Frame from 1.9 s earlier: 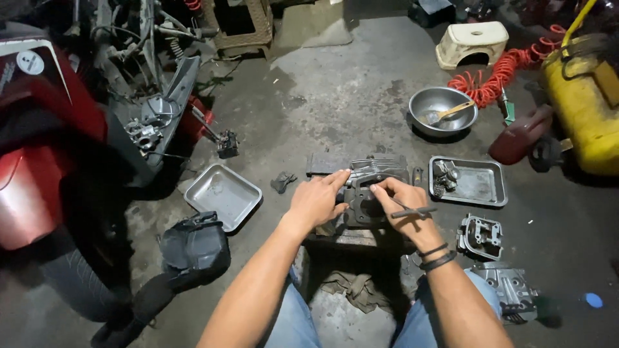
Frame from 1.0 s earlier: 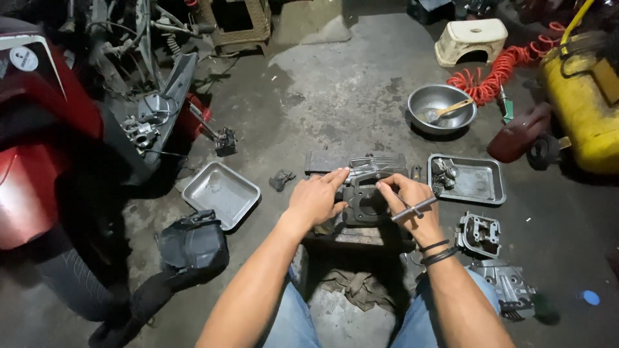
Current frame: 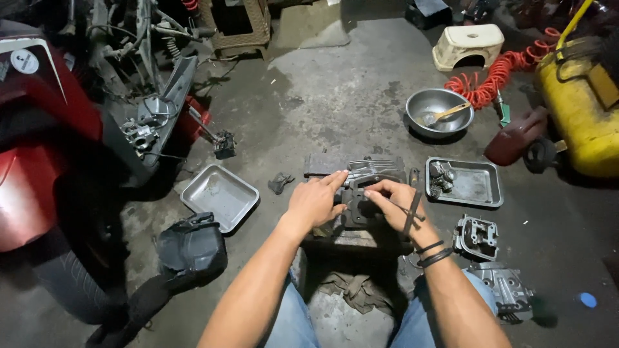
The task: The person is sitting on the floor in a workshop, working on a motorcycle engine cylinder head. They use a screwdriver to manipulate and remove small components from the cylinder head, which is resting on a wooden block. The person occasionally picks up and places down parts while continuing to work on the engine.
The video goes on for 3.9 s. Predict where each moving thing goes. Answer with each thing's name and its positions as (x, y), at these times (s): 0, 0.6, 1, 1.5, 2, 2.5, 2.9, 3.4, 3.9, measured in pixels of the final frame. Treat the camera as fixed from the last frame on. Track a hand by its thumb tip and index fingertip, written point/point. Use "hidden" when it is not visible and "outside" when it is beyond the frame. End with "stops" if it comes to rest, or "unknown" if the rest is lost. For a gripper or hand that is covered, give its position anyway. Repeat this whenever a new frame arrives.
T-handle metal screwdriver: (402, 209) (441, 197) (427, 206) (413, 197) (411, 207) (417, 206) (414, 207) (420, 211) (412, 215)
left hand: (343, 208)/(343, 174) (349, 209)/(344, 173) (359, 201)/(345, 172) (355, 201)/(345, 171) (354, 202)/(345, 170) (359, 199)/(344, 171) stops
right hand: (372, 189)/(370, 186) (408, 172)/(399, 190) (400, 180)/(405, 202) (387, 175)/(391, 192) (386, 183)/(387, 198) (399, 193)/(396, 191) (392, 194)/(389, 192) (396, 197)/(392, 195) (394, 200)/(393, 198)

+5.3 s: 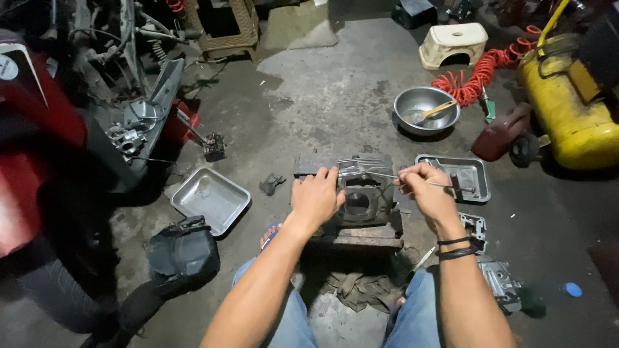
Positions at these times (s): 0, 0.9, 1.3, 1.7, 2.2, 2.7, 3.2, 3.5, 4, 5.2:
T-handle metal screwdriver: (421, 181) (432, 178) (430, 178) (435, 179) (422, 183) (428, 184) (418, 185) (423, 183) (422, 184) (432, 181)
right hand: (403, 175)/(399, 174) (411, 169)/(409, 165) (410, 169)/(409, 165) (415, 167)/(416, 168) (399, 174)/(400, 175) (401, 175)/(402, 174) (391, 175)/(391, 174) (397, 174)/(396, 174) (395, 175)/(394, 176) (402, 174)/(401, 175)

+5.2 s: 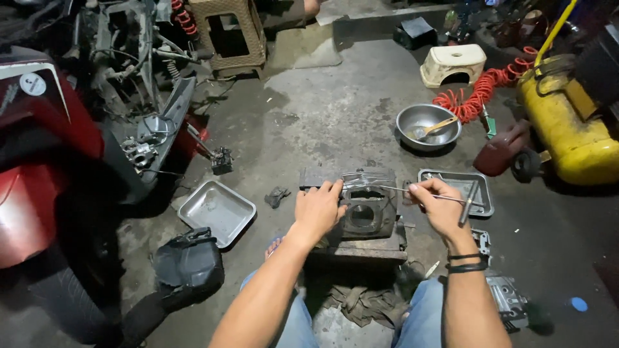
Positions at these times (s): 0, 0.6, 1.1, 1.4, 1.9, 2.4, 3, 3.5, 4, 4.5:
T-handle metal screwdriver: (433, 195) (428, 199) (434, 198) (426, 199) (399, 193) (400, 193) (400, 193) (400, 193) (392, 194) (390, 192)
right hand: (404, 188)/(404, 189) (403, 191)/(403, 190) (410, 190)/(410, 191) (397, 185)/(398, 185) (376, 183)/(376, 182) (376, 182)/(377, 181) (376, 181)/(377, 183) (376, 182)/(376, 183) (368, 183)/(369, 184) (366, 181)/(364, 180)

